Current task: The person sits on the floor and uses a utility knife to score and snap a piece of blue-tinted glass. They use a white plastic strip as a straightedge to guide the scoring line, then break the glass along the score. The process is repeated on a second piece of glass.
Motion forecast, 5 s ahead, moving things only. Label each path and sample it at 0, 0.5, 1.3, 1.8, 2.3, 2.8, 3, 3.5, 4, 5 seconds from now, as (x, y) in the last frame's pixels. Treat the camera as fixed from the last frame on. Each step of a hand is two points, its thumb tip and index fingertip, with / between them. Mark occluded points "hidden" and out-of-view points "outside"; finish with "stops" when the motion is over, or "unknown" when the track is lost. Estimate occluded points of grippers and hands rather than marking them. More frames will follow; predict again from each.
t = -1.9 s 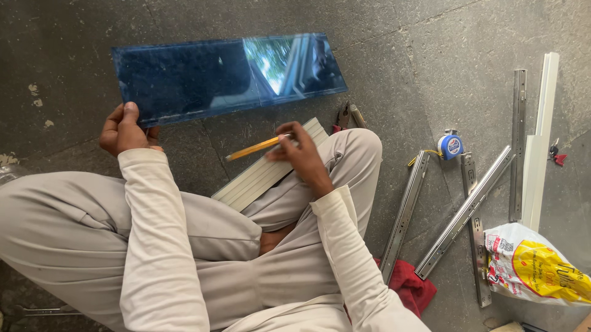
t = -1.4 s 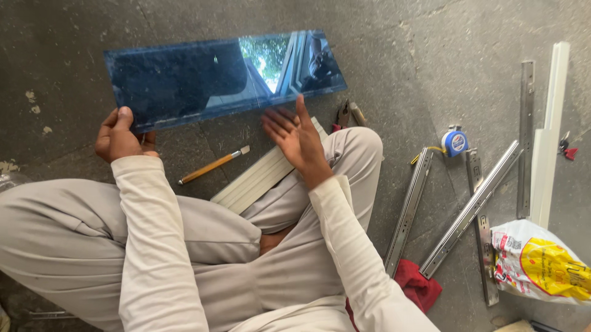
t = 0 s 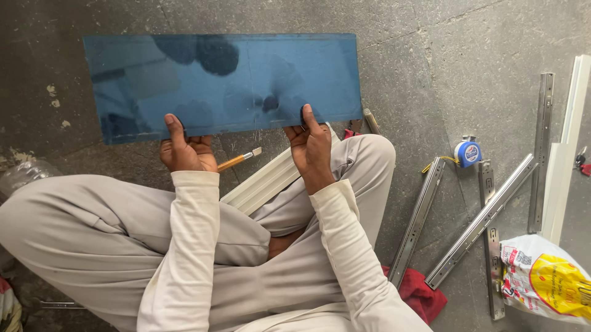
larger blue-tinted glass piece: (175, 87) (174, 100) (179, 104) (162, 92) (169, 99) (173, 101) (174, 101) (183, 117) (188, 106) (196, 88)
smaller blue-tinted glass piece: (307, 79) (292, 89) (295, 80) (305, 83) (309, 76) (312, 77) (315, 76) (337, 66) stops
left hand: (168, 120)/(182, 118) (168, 122)/(184, 128) (169, 112)/(176, 106) (217, 103)/(184, 65) (235, 96)/(199, 98) (232, 87)/(198, 96) (230, 88)/(198, 92) (209, 118)/(220, 103) (210, 108)/(221, 93) (216, 105)/(244, 97)
right hand: (309, 107)/(300, 105) (294, 112)/(285, 115) (256, 106)/(273, 79) (257, 91)/(276, 84) (263, 91)/(284, 83) (264, 86)/(284, 83) (273, 80)/(293, 76) (307, 78)/(310, 65) (317, 87)/(308, 68) (315, 113)/(317, 106)

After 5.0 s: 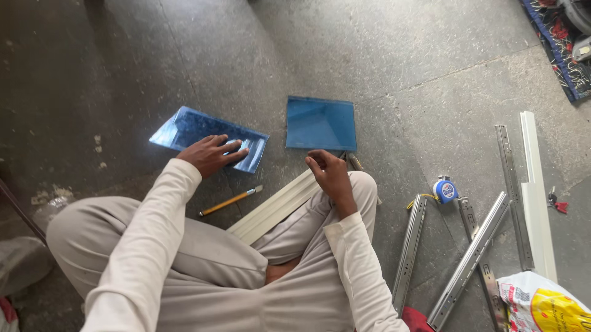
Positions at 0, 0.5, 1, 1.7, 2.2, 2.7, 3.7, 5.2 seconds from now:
orange-handled glass cutter: (231, 200) (231, 200) (231, 200) (234, 200) (197, 142) (170, 144) (291, 153) (317, 176)
short white ribbed plastic strip: (278, 207) (278, 207) (278, 207) (277, 208) (271, 208) (238, 153) (242, 148) (207, 156)
left hand: (224, 156)/(248, 149) (221, 154)/(237, 134) (236, 169)/(235, 141) (241, 201)/(235, 198) (191, 134)/(192, 138) (166, 134)/(169, 140) (231, 159)/(207, 134) (195, 169)/(186, 165)
right hand: (307, 159)/(309, 153) (305, 161)/(308, 156) (304, 162)/(307, 158) (291, 206)/(283, 174) (281, 224)/(263, 197) (225, 151)/(249, 148) (279, 174)/(281, 160) (325, 173)/(306, 172)

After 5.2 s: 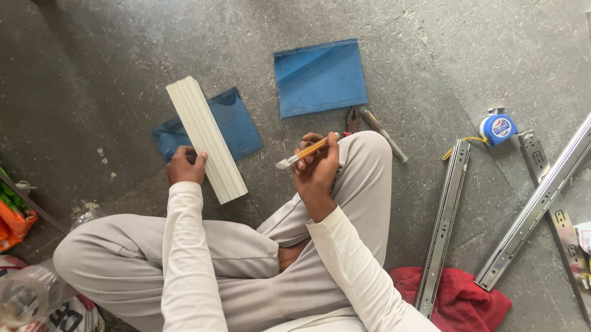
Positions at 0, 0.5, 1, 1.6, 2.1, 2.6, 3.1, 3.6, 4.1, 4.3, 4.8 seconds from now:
orange-handled glass cutter: (308, 150) (293, 137) (296, 142) (294, 140) (297, 137) (286, 137) (287, 137) (286, 137) (287, 139) (283, 141) (248, 114)
short white ribbed plastic strip: (207, 139) (201, 143) (203, 141) (219, 137) (220, 134) (221, 134) (221, 136) (221, 136) (220, 136) (221, 136) (228, 136)
left hand: (204, 153)/(194, 151) (197, 159)/(193, 161) (203, 150)/(193, 154) (244, 150)/(202, 131) (247, 146)/(206, 132) (232, 161)/(207, 115) (237, 165)/(220, 110) (241, 166)/(222, 110) (247, 166)/(222, 111) (246, 163)/(222, 109) (253, 163)/(230, 109)
right hand: (333, 134)/(309, 139) (324, 129)/(296, 131) (306, 129)/(298, 136) (304, 132)/(290, 132) (306, 132)/(292, 128) (292, 135)/(281, 128) (294, 134)/(282, 128) (293, 134)/(282, 129) (293, 136)/(281, 130) (287, 142)/(277, 132) (245, 114)/(241, 104)

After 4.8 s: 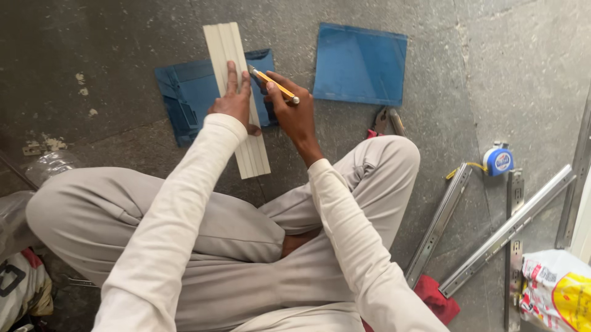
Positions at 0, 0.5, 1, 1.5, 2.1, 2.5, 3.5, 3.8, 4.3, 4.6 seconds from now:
orange-handled glass cutter: (274, 85) (268, 80) (265, 75) (258, 70) (260, 63) (260, 65) (275, 121) (271, 87) (265, 74) (265, 76)
right hand: (272, 84)/(269, 70) (261, 80)/(263, 65) (256, 74)/(258, 59) (253, 68)/(252, 64) (251, 61)/(254, 57) (253, 64)/(255, 60) (271, 118)/(266, 104) (268, 86)/(265, 72) (262, 68)/(257, 58) (259, 68)/(255, 62)

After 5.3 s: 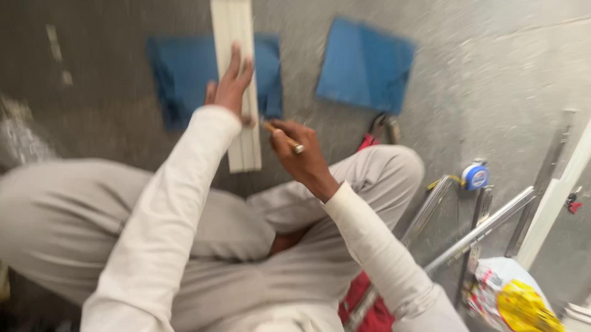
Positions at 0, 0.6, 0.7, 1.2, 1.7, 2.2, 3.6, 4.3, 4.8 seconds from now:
orange-handled glass cutter: (282, 136) (364, 147) (357, 144) (280, 51) (279, 47) (273, 44) (272, 99) (272, 151) (288, 103)
left hand: (254, 124)/(253, 54) (251, 121)/(247, 50) (250, 123)/(246, 53) (251, 127)/(249, 56) (253, 132)/(253, 61) (252, 135)/(254, 63) (249, 140)/(255, 76) (246, 136)/(253, 70) (252, 130)/(254, 61)
right hand: (279, 131)/(271, 121) (371, 142)/(360, 117) (358, 142)/(345, 115) (263, 41)/(265, 38) (259, 34)/(263, 40) (257, 34)/(263, 39) (255, 75)/(265, 90) (258, 128)/(263, 133) (271, 92)/(274, 108)

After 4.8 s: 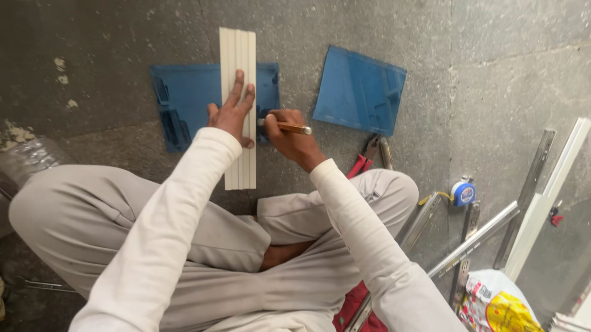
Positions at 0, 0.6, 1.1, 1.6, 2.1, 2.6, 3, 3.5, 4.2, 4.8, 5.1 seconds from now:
larger blue-tinted glass piece: (216, 105) (216, 105) (216, 105) (216, 105) (216, 105) (216, 105) (223, 98) (220, 92) (218, 89) stops
orange-handled glass cutter: (285, 126) (276, 144) (330, 194) (323, 191) (325, 190) (318, 186) (316, 195) (334, 196) (308, 148) (267, 176) (237, 173)
short white ribbed plastic strip: (239, 109) (241, 109) (238, 106) (246, 112) (306, 117) (336, 109) stops
left hand: (250, 151)/(253, 86) (247, 152)/(257, 88) (250, 140)/(253, 76) (261, 119)/(245, 73) (296, 105)/(271, 66) (327, 94)/(307, 47) (217, 59)/(188, 25) (200, 92)/(145, 77) (188, 80)/(141, 79) (176, 77)/(127, 85) (175, 77)/(129, 85)
right hand: (269, 116)/(272, 130) (261, 120)/(267, 128) (301, 189)/(301, 196) (308, 175)/(303, 171) (309, 172)/(310, 151) (304, 172)/(308, 154) (303, 179)/(301, 159) (311, 176)/(303, 174) (289, 148)/(318, 117) (257, 160)/(266, 125) (239, 157)/(247, 125)

